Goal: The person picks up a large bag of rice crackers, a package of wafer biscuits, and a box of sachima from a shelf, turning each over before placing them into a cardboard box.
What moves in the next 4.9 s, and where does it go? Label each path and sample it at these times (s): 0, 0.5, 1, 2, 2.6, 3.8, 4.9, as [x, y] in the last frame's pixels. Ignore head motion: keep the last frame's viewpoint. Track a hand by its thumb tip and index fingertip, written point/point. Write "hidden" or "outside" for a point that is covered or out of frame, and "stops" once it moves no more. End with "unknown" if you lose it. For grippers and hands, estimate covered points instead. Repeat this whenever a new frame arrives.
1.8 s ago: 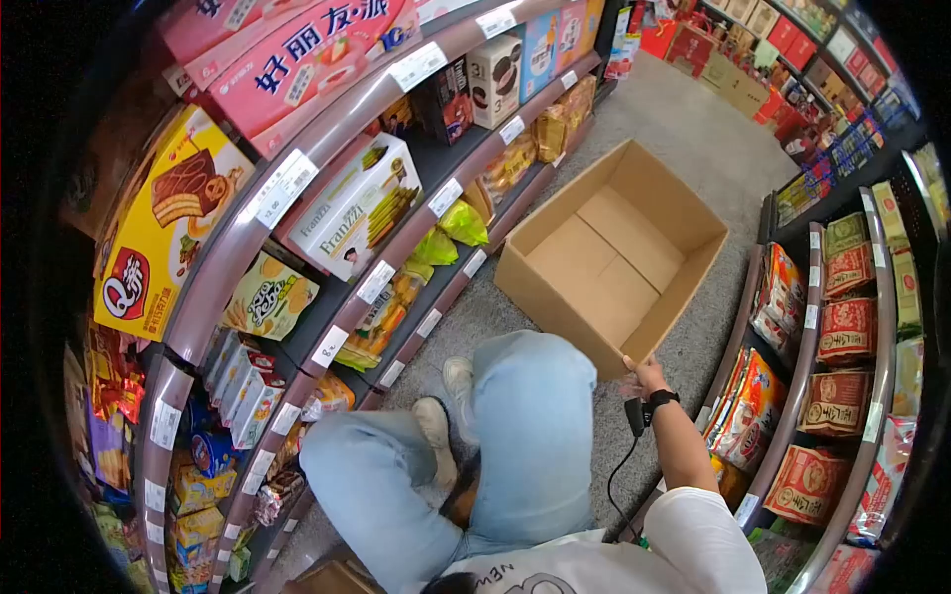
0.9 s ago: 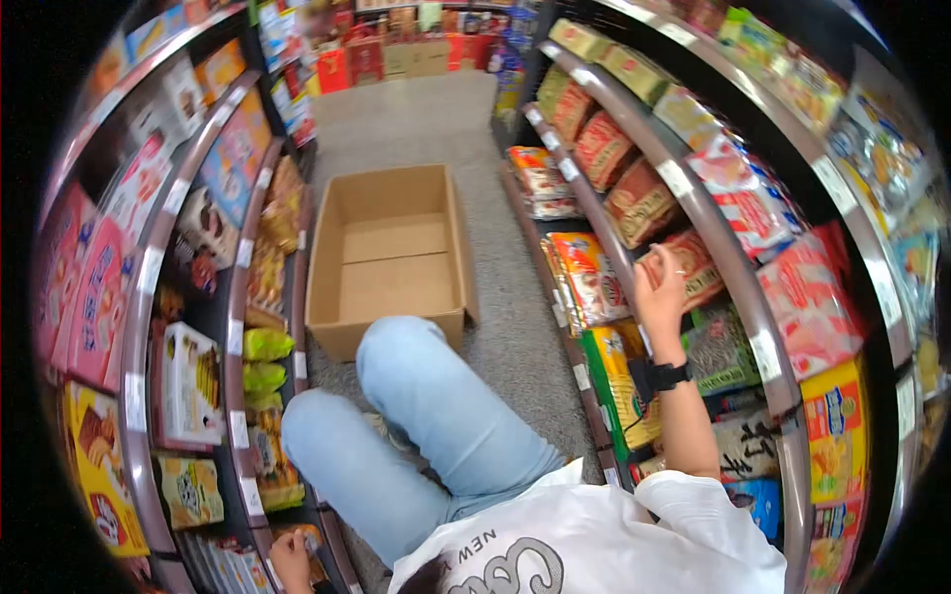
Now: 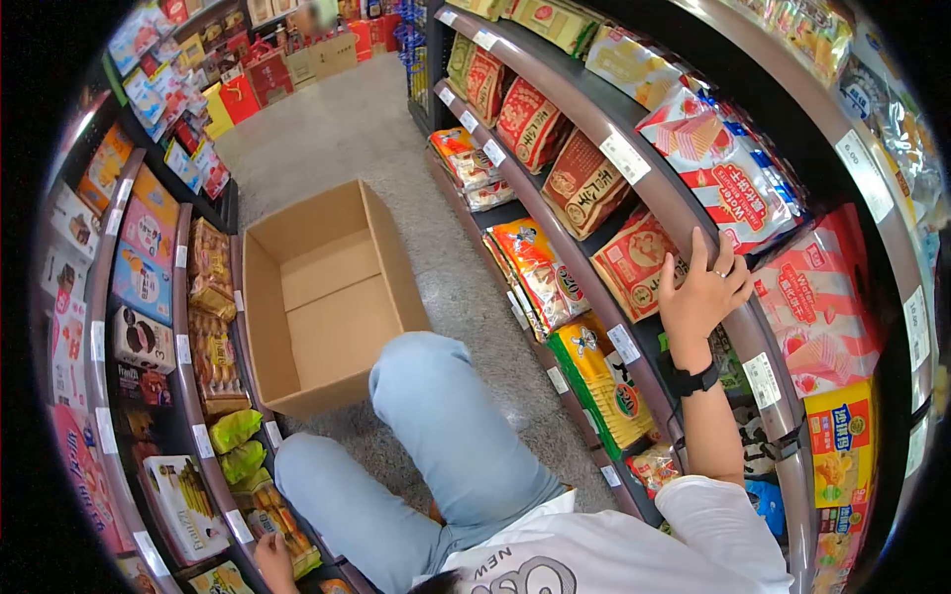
left hand: [275, 536]/[275, 538] [267, 448]/[264, 445] [306, 394]/[301, 386] [346, 386]/[335, 390] [319, 398]/[313, 397] [304, 390]/[300, 391] [301, 391]/[298, 394]
right hand: [677, 258]/[701, 231] [682, 254]/[701, 230] [731, 316]/[746, 291] [723, 322]/[750, 304] [722, 419]/[771, 393] [745, 379]/[790, 363] [742, 366]/[789, 355]

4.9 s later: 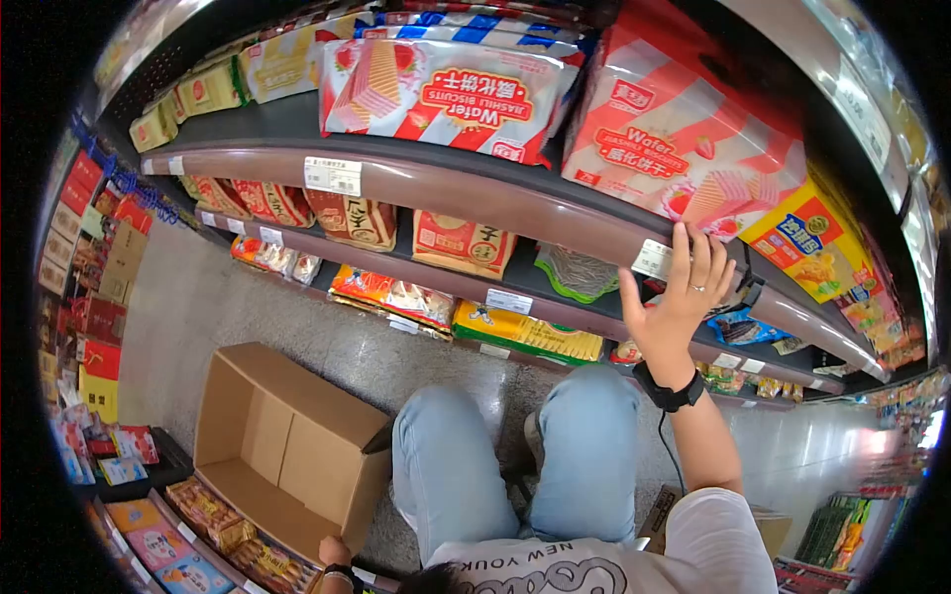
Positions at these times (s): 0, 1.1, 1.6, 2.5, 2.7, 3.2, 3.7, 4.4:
large open cardboard box: [293, 443] [281, 429] [278, 433] [294, 439] [307, 437] [312, 438] stops
smaller printed cardboard box: [761, 527] [761, 527] [719, 555] [695, 541] [693, 539] [715, 538] stops
left hand: [339, 540]/[340, 544] [345, 506]/[334, 512] [352, 466]/[347, 466] [379, 442]/[369, 446] [399, 434]/[389, 436] [409, 443]/[406, 431] [408, 431]/[409, 424] [464, 338]/[458, 323]
right hand: [630, 271]/[679, 225] [740, 489]/[765, 472] [713, 555]/[732, 553] [691, 523]/[696, 519] [689, 522]/[695, 516] [692, 465]/[688, 449] [617, 393]/[606, 388] [602, 361]/[604, 363]

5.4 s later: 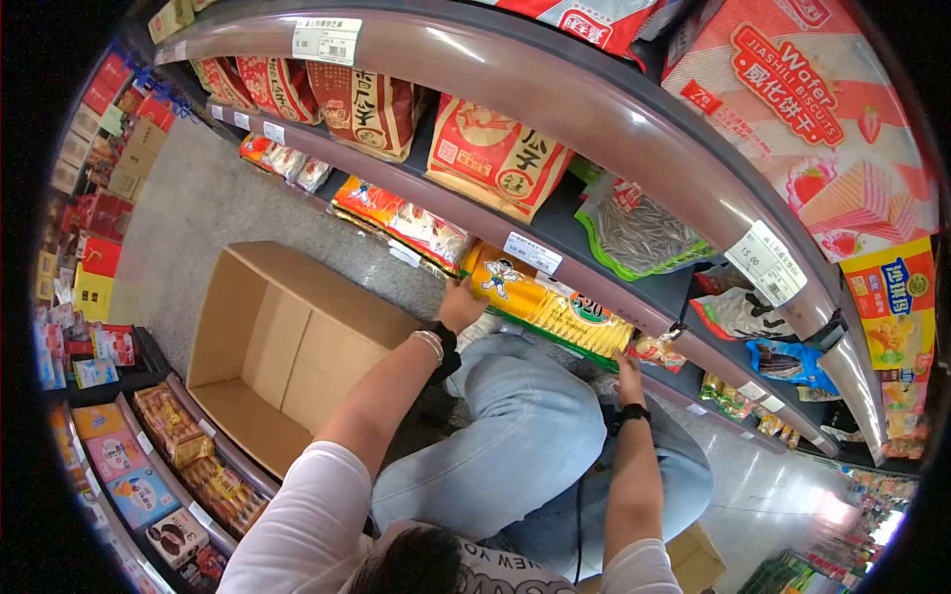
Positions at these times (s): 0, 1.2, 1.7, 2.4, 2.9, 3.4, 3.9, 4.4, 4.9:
yellow bag of senbei rice crackers: [547, 304] [572, 334] [533, 402] [510, 436] [503, 434] [507, 448] [510, 438] [535, 412] [527, 414]
left hand: [485, 300]/[468, 278] [470, 299]/[476, 301] [375, 450]/[389, 412] [363, 510]/[379, 458] [349, 497]/[363, 441] [388, 463]/[394, 426] [368, 459]/[383, 430] [340, 460]/[348, 425] [326, 431]/[338, 407]
right hand: [617, 351]/[621, 352] [686, 386]/[668, 379] [641, 513]/[627, 499] [585, 580]/[582, 551] [598, 536]/[605, 493] [585, 557]/[594, 512] [600, 545]/[616, 493] [618, 559]/[658, 504] [609, 572]/[648, 507]

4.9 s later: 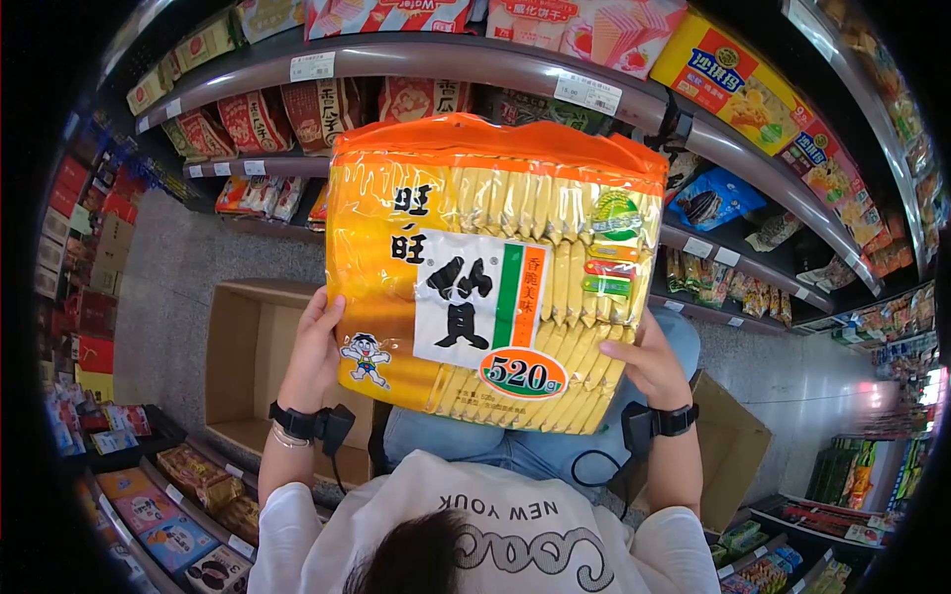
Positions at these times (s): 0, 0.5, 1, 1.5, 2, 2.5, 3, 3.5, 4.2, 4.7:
yellow bag of senbei rice crackers: [490, 278] [366, 286] [241, 346] [241, 384] [233, 363] [253, 343] [260, 327] [274, 326] [294, 328] [291, 324]
left hand: [338, 298]/[345, 284] [305, 327]/[296, 297] [250, 357]/[243, 341] [216, 409]/[210, 390] [208, 439]/[202, 404] [204, 409]/[199, 389] [197, 386]/[198, 374] [207, 377]/[210, 365] [220, 367]/[229, 361] [217, 365]/[223, 360]
right hand: [597, 348]/[602, 287] [427, 335]/[430, 262] [287, 422]/[253, 360] [291, 389]/[281, 351] [293, 243]/[305, 240] [317, 270]/[321, 250] [319, 265]/[324, 248] [330, 273]/[335, 257] [346, 299]/[344, 268] [346, 276]/[354, 265]

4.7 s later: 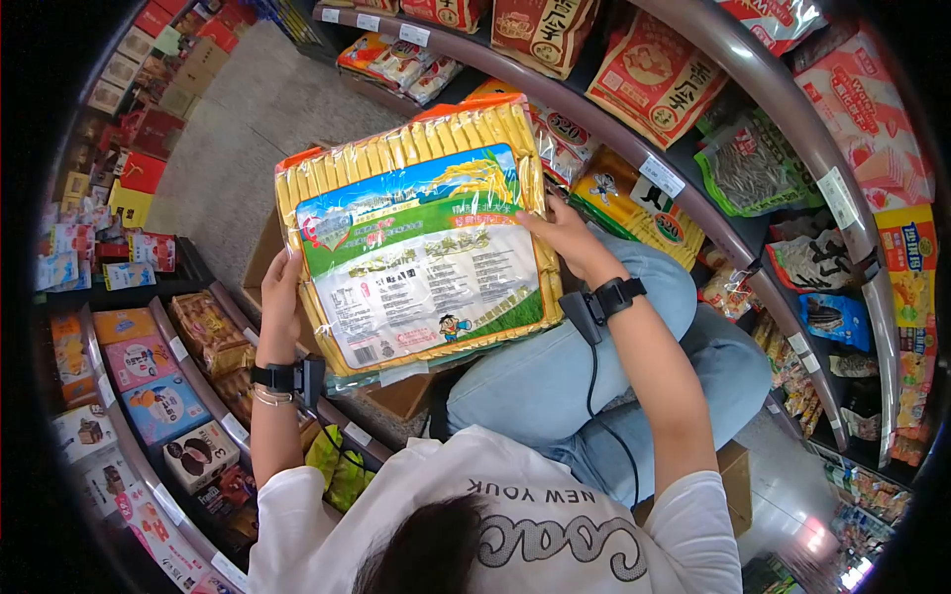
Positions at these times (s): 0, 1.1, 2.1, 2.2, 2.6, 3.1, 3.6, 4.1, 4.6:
yellow bag of senbei rice crackers: [419, 241] [411, 205] [337, 270] [329, 274] [363, 282] [402, 287] [409, 284] [421, 284] [421, 284]
left hand: [296, 252]/[304, 245] [246, 239]/[251, 216] [345, 287]/[336, 263] [326, 291]/[321, 269] [313, 294]/[318, 275] [348, 309]/[352, 304] [356, 308]/[363, 307] [411, 201]/[421, 196] [487, 127]/[490, 127]
right hand: [517, 217]/[522, 203] [545, 260]/[556, 192] [359, 341]/[362, 295] [351, 345]/[348, 299] [392, 278]/[393, 267] [475, 236]/[485, 228] [476, 236]/[502, 220] [537, 202]/[535, 197] [577, 176]/[572, 178]

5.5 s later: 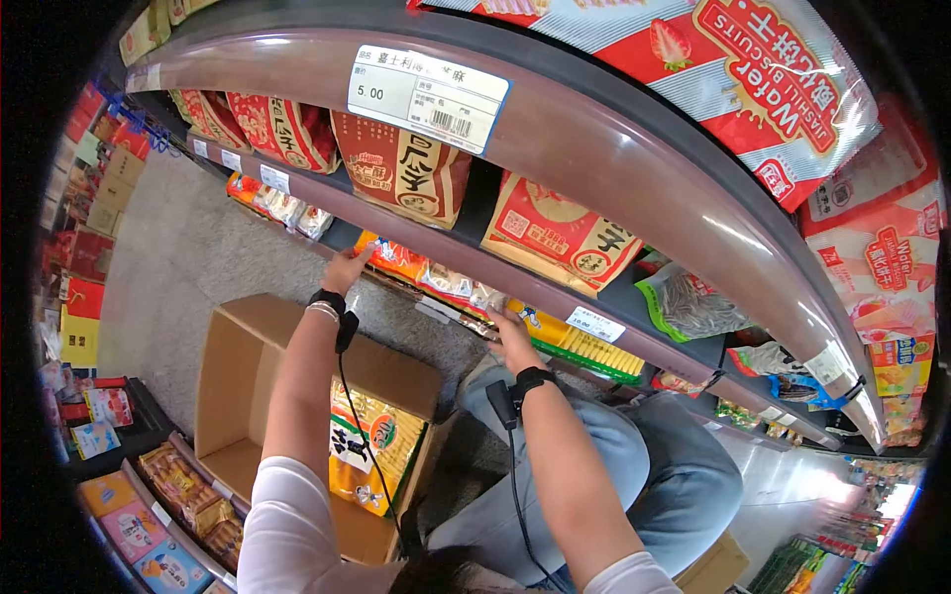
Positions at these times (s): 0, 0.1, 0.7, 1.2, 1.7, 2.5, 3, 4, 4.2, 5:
orange-red bag of snow rice crackers: [431, 276] [432, 278] [439, 302] [424, 302] [364, 360] [348, 430] [356, 420] [315, 451] [320, 446] [256, 496]
left hand: [370, 246]/[360, 257] [369, 249]/[358, 260] [386, 269]/[375, 271] [362, 275]/[357, 280] [272, 349]/[273, 349] [297, 468]/[291, 453] [298, 435]/[298, 420] [255, 470]/[251, 449] [257, 458]/[255, 434] [271, 516]/[246, 498]
right hand: [490, 311]/[491, 311] [490, 317]/[491, 315] [495, 314]/[500, 317] [506, 302]/[500, 294] [444, 391]/[435, 376] [425, 480]/[436, 456] [414, 424]/[427, 406] [375, 476]/[367, 431] [377, 484]/[366, 431] [321, 563]/[279, 522]

